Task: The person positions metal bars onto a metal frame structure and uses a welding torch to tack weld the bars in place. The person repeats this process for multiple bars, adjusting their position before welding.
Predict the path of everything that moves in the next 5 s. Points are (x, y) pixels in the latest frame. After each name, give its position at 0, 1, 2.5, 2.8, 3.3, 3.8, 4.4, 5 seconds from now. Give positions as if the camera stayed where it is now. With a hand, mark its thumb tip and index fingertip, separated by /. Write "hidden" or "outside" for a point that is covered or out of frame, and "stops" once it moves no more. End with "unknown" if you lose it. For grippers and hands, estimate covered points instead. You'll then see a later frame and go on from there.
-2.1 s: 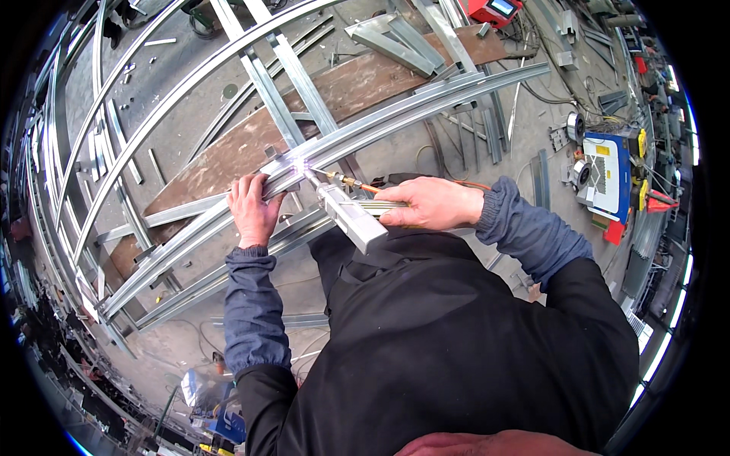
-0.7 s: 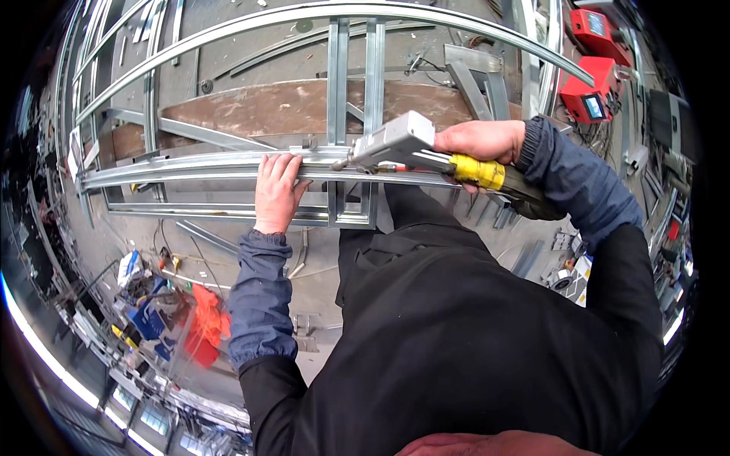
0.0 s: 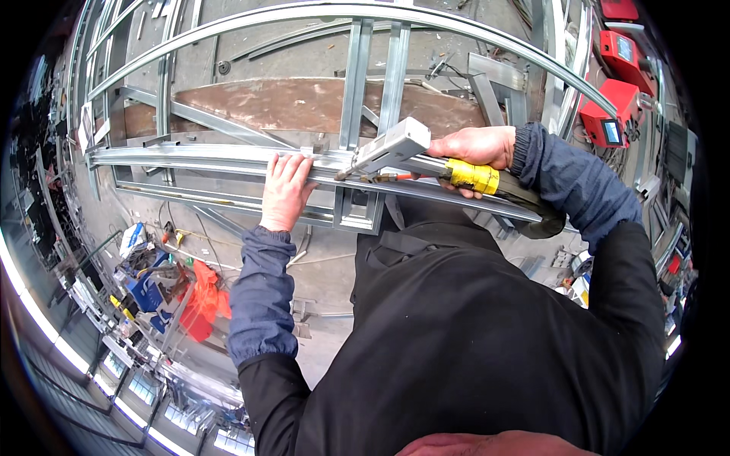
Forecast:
handheld welding torch with yellow-taped grip: (415, 156) (438, 161) (586, 304) (570, 287) (565, 279) stops
curved metal bar: (319, 169) (325, 169) (502, 213) (525, 223) (532, 222) (530, 223) (538, 210) (539, 210)
left hand: (313, 185)/(310, 158) (312, 183)/(307, 155) (547, 226)/(565, 206) (544, 219)/(565, 215) (543, 214)/(559, 211) (538, 207)/(556, 203) (535, 201)/(553, 195) (536, 202)/(554, 197)
right hand: (421, 143)/(422, 178) (450, 154)/(446, 181) (582, 322)/(580, 293) (568, 299)/(570, 282) (566, 293)/(566, 275) (563, 286)/(557, 271) (564, 280)/(556, 271) (566, 279)/(560, 269)

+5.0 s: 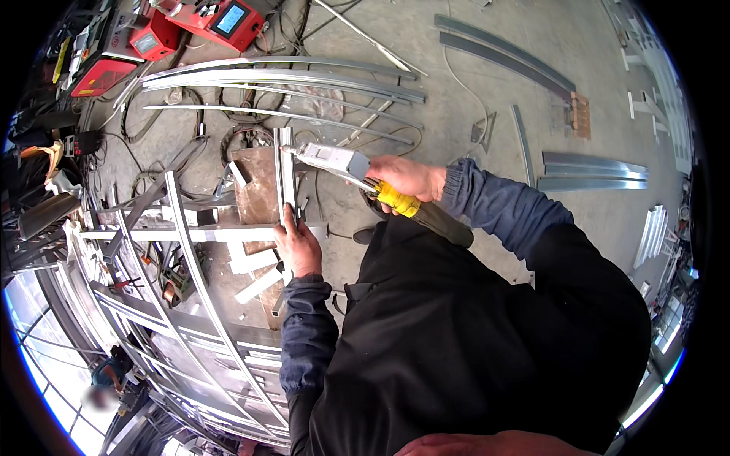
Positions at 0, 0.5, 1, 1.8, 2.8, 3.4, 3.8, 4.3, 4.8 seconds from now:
handheld welding torch with yellow-taped grip: (354, 171) (354, 170) (354, 173) (356, 173) (277, 111) (224, 228) (241, 234) (245, 222) (250, 219)
curved metal bar: (286, 279) (286, 278) (287, 278) (289, 277) (292, 307) (280, 288) stops
left hand: (301, 224)/(284, 205) (301, 222)/(285, 203) (301, 222)/(285, 204) (301, 222)/(285, 204) (302, 224)/(278, 209) (283, 296)/(248, 272) (276, 316)/(259, 285) (274, 303)/(261, 272) (276, 298)/(270, 270)
right hand: (359, 172)/(351, 184) (360, 172)/(351, 182) (362, 174)/(352, 183) (365, 173)/(352, 180) (283, 112)/(276, 119) (219, 249)/(225, 214) (237, 259)/(250, 244) (239, 244)/(254, 238) (242, 242)/(255, 235)

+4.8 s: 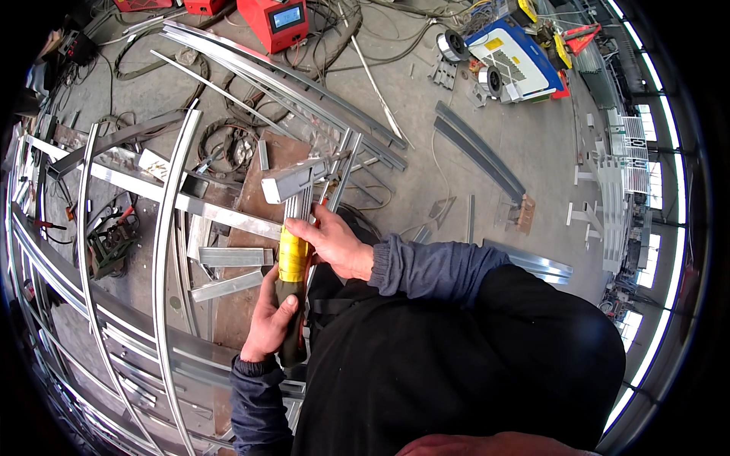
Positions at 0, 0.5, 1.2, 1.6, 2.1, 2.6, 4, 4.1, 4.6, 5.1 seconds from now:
curved metal bar: (310, 279) (328, 207) (333, 193) (335, 190) (335, 191) (336, 190) (336, 191) (336, 191) (336, 189) (331, 188)
left hand: (294, 296)/(282, 266) (284, 234)/(295, 223) (295, 220)/(303, 197) (289, 214)/(302, 192) (289, 215)/(304, 193) (288, 215)/(305, 193) (288, 221)/(302, 200) (286, 220)/(303, 198) (295, 217)/(304, 198) (293, 217)/(298, 195)
right hand: (289, 218)/(289, 220) (290, 240)/(287, 252) (290, 230)/(289, 225) (289, 229)/(293, 217) (291, 224)/(289, 222) (291, 224)/(289, 223) (292, 224)/(289, 226) (291, 226)/(291, 225) (295, 231)/(297, 217) (299, 229)/(292, 225)

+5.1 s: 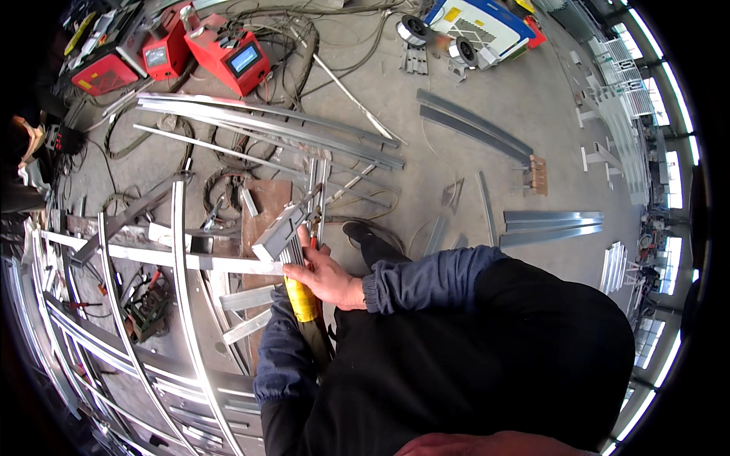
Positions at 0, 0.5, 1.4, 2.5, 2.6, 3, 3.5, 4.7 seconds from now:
handheld welding torch with yellow-taped grip: (289, 245) (287, 245) (318, 246) outside outside outside outside outside
curved metal bar: (316, 217) (317, 214) (326, 288) (297, 369) (298, 371) (299, 387) (304, 394) (253, 392)
left hand: (289, 252)/(291, 230) (286, 254)/(292, 229) (309, 245)/(287, 233) (397, 442)/(390, 447) (396, 441)/(392, 445) (383, 447)/(379, 449) (385, 448)/(384, 449) (377, 452)/(376, 452)
right hand: (286, 267)/(285, 262) (284, 265)/(285, 262) (329, 248)/(318, 247) (320, 378)/(301, 383) (319, 373)/(303, 380) (319, 376)/(303, 384) (323, 395)/(308, 391) (257, 387)/(248, 382)

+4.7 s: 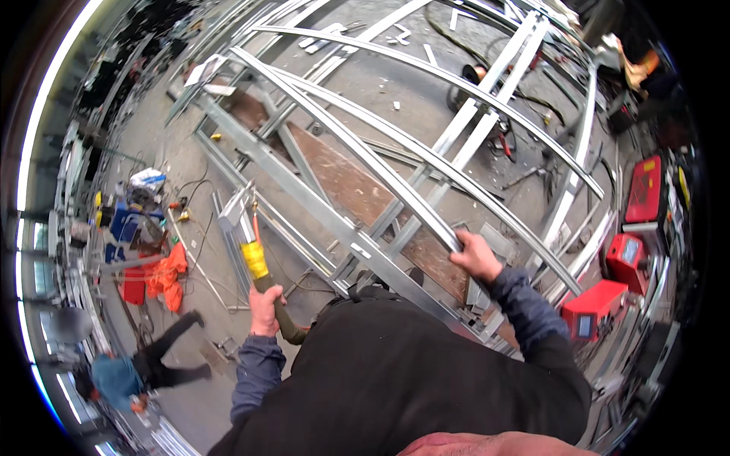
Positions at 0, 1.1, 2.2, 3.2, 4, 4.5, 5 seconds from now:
handheld welding torch with yellow-taped grip: (243, 228) (310, 232) (379, 346) (471, 308) (558, 318) (542, 295) (533, 279)
curved metal bar: (371, 160) (441, 134) stops
left hand: (278, 287)/(271, 276) (291, 301)/(292, 283) (324, 341)/(333, 327) (393, 361)/(413, 338) (525, 339)/(526, 334) (522, 308)/(528, 298) (516, 286)/(522, 277)
right hand: (452, 255)/(453, 241) (384, 311)/(384, 297) (404, 381)/(404, 373) (401, 370)/(407, 360) (441, 423)/(444, 418) (413, 412)/(413, 406) (415, 399)/(415, 394)

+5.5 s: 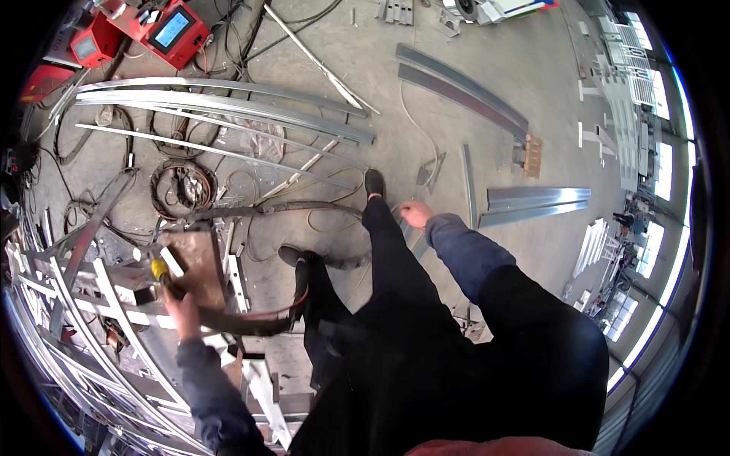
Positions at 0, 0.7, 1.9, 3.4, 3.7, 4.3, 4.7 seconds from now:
handheld welding torch with yellow-taped grip: (155, 262) (171, 299) (162, 303) hidden hidden hidden hidden
bunch of curved metal bars: (226, 106) (254, 115) (250, 132) (310, 174) (340, 171) (239, 201) (203, 381)
left hand: (184, 295)/(169, 279) (174, 318)/(155, 313) (174, 323)/(159, 312) (313, 159)/(319, 167) (338, 174)/(345, 176) (427, 262)/(420, 238) outside
right hand: (400, 211)/(399, 207) (358, 147)/(359, 145) (340, 165)/(340, 157) (517, 287)/(521, 278) (510, 279)/(513, 268) (470, 249)/(469, 238) (448, 262)/(451, 255)

